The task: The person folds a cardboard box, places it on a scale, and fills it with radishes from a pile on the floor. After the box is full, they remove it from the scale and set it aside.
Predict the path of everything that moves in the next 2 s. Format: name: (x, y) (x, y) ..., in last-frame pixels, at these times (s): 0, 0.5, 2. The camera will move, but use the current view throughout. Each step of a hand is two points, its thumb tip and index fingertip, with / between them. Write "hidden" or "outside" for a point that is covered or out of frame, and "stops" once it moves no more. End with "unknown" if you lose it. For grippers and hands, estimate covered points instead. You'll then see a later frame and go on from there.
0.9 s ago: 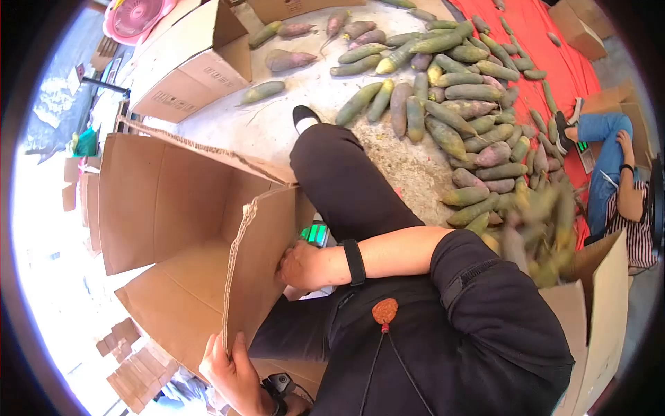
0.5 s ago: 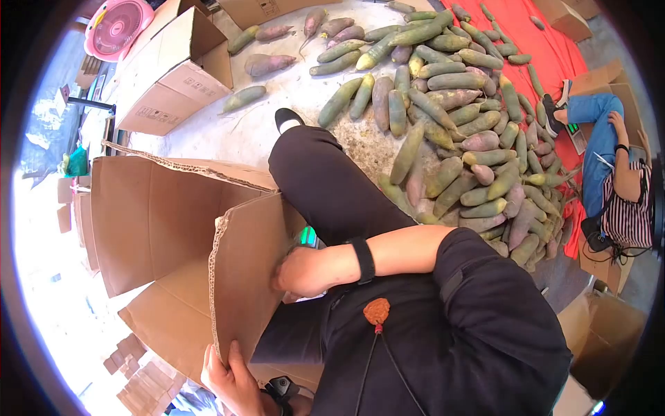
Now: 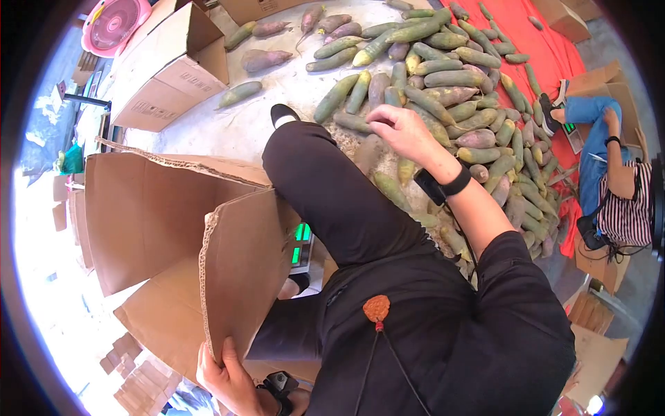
open brown cardboard box: (192, 253) (194, 249) (173, 286)
right hand: (373, 125)/(369, 121) (472, 167)/(476, 161) (194, 276)/(189, 263)

